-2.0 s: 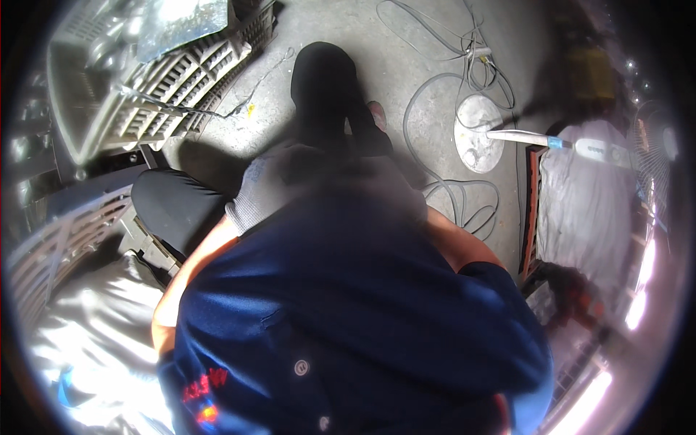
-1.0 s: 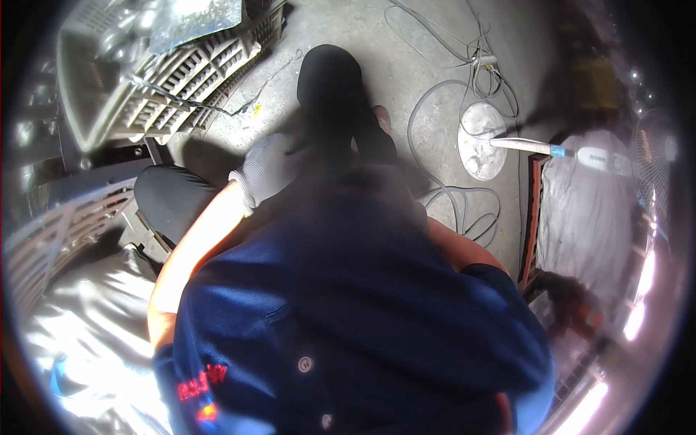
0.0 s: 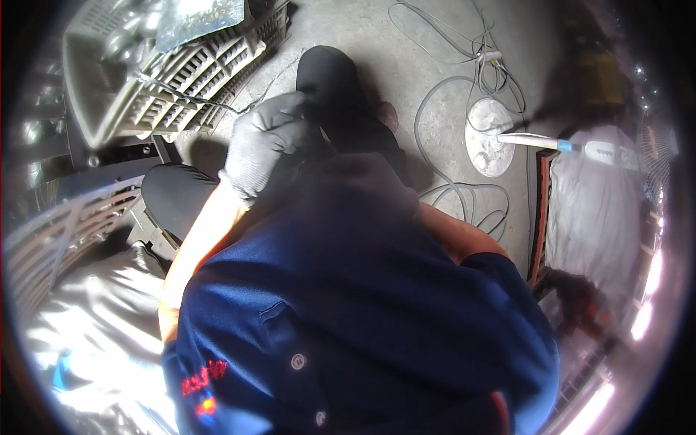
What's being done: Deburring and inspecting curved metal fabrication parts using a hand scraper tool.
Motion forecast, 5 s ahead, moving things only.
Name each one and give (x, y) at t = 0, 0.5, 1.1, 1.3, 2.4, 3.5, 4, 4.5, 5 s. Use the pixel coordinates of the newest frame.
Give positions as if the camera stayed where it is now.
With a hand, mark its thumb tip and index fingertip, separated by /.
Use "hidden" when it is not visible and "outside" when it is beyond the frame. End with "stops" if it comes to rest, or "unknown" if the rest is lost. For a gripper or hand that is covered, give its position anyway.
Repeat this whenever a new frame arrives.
dark hand scraper with pointed blade: (328, 144) (333, 140) (346, 140) (341, 140) hidden hidden hidden hidden hidden
left hand: (301, 126)/(298, 103) (285, 170)/(298, 143) (274, 193)/(279, 159) (264, 202)/(274, 174) (253, 212)/(254, 185) (328, 190)/(339, 174) (281, 169)/(283, 153) (114, 79)/(121, 61) outside
right hand: (326, 191)/(318, 178) (323, 190)/(315, 179) (329, 183)/(324, 173) (328, 187)/(323, 176) (363, 177)/(352, 169) (374, 169)/(360, 173) (357, 90)/(342, 75) (314, 50)/(299, 44) (294, 51)/(287, 55)

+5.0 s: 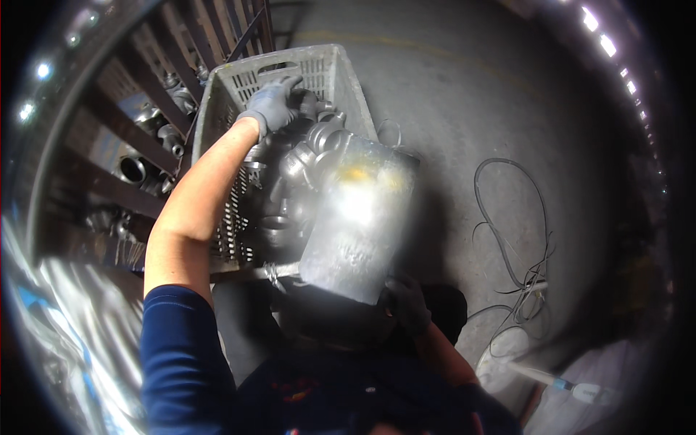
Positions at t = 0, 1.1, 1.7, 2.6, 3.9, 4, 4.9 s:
silver curved metal pipe fitting: (295, 110) (275, 288) (319, 313) (311, 333) (322, 335) (323, 331) (323, 328)
left hand: (291, 109)/(294, 79) (256, 311)/(268, 297) (301, 329)/(321, 316) (258, 324)/(312, 305) (274, 322)/(319, 310) (274, 319)/(318, 307) (278, 317)/(319, 304)
right hand: (388, 282)/(381, 281) (404, 304)/(400, 288) (344, 361)/(341, 333) (369, 366)/(356, 344) (379, 349)/(359, 337) (380, 350)/(359, 341) (374, 357)/(360, 346)

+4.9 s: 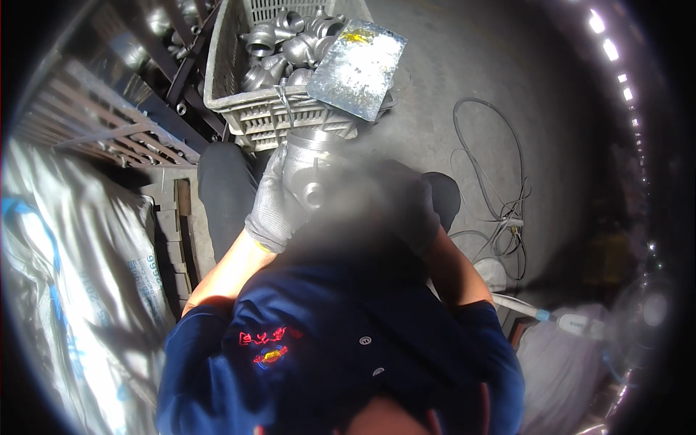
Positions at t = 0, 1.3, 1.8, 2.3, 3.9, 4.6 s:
silver curved metal pipe fitting: (318, 171) (313, 171) (317, 174) (320, 176) (319, 167) (323, 157)
left hand: (276, 145)/(317, 138) (276, 144)/(316, 140) (274, 151)/(316, 147) (283, 151)/(323, 147) (279, 145)/(318, 135) (279, 145)/(288, 123)
right hand: (373, 180)/(361, 159) (377, 187)/(363, 170) (359, 186)/(347, 163) (378, 185)/(363, 165) (349, 193)/(340, 165) (371, 175)/(363, 153)

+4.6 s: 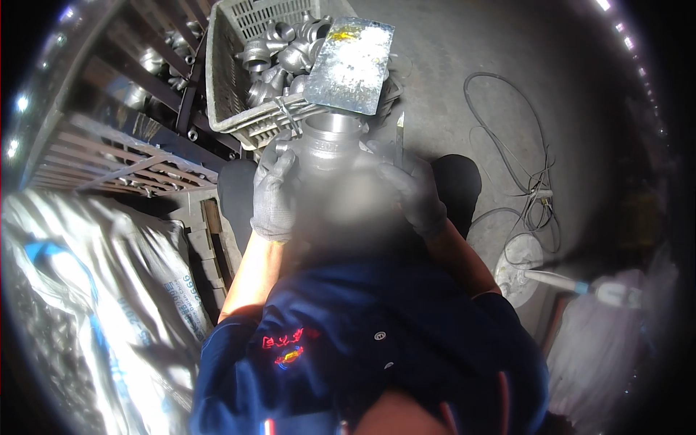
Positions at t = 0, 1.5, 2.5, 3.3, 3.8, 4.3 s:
dark hand scraper with pointed blade: (399, 147) (419, 171) hidden hidden hidden (407, 101)
right hand: (382, 168)/(372, 147) (414, 184)/(396, 176) (601, 175)/(590, 146) (640, 204)/(631, 156) (549, 137)/(525, 151) (382, 117)/(380, 127)

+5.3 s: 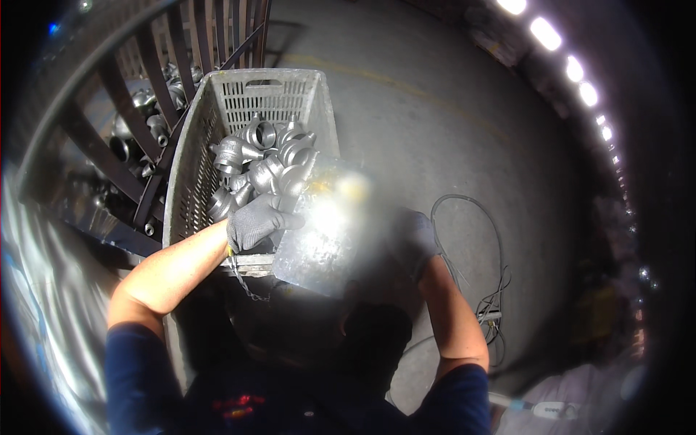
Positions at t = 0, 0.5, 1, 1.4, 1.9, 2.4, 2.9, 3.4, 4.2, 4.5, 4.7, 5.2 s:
silver curved metal pipe fitting: hidden hidden (285, 155) (300, 175) (192, 188) (241, 313) (248, 318) (253, 334) (239, 332) (246, 341) (251, 340) (233, 323)
dark hand scraper with pointed blade: hidden hidden hidden (365, 270) (396, 284) (332, 310) (310, 321) (317, 322) (327, 323) (318, 330) (312, 334) (295, 346)
left hand: (299, 227)/(310, 215) (301, 226)/(312, 216) (289, 155)/(289, 143) (314, 171)/(323, 148) (158, 186)/(155, 158) (201, 317)/(201, 288) (214, 309)/(219, 289) (255, 344)/(243, 297) (242, 359)/(234, 295) (243, 371)/(240, 298) (253, 374)/(260, 309) (248, 359)/(212, 292)
right hand: (385, 221)/(382, 211) (393, 221)/(392, 225) (373, 281)/(363, 263) (350, 292)/(350, 276) (374, 300)/(370, 279) (296, 332)/(291, 312) (282, 345)/(275, 335) (268, 345)/(264, 323) (302, 340)/(296, 327) (279, 354)/(268, 348) (284, 351)/(271, 338) (300, 361)/(282, 339)

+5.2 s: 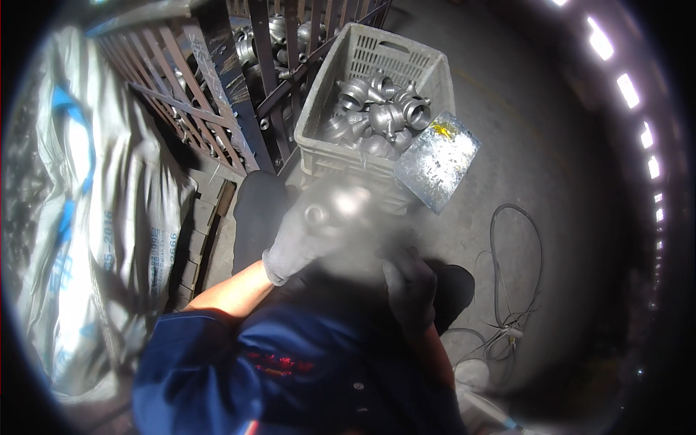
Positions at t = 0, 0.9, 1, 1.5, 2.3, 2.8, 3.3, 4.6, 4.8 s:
silver curved metal pipe fitting: (343, 209) (344, 213) (344, 213) (345, 211) (346, 217) (358, 238) (357, 236) (351, 229) (355, 228)
dark hand scraper with pointed blade: (393, 246) (388, 248) (388, 248) (391, 248) (397, 253) hidden hidden (424, 247) (422, 248)
left hand: (346, 245)/(332, 178) (344, 248)/(326, 182) (344, 248)/(327, 183) (347, 251)/(334, 184) (346, 254)/(330, 187) (353, 270)/(346, 201) (353, 267)/(349, 201) (347, 227)/(343, 203) (361, 243)/(346, 209)
right hand: (390, 264)/(384, 235) (392, 262)/(384, 248) (391, 262)/(384, 248) (393, 262)/(387, 250) (391, 264)/(389, 244) (375, 247)/(375, 220) (376, 244)/(375, 222) (391, 259)/(383, 244) (391, 257)/(387, 242)

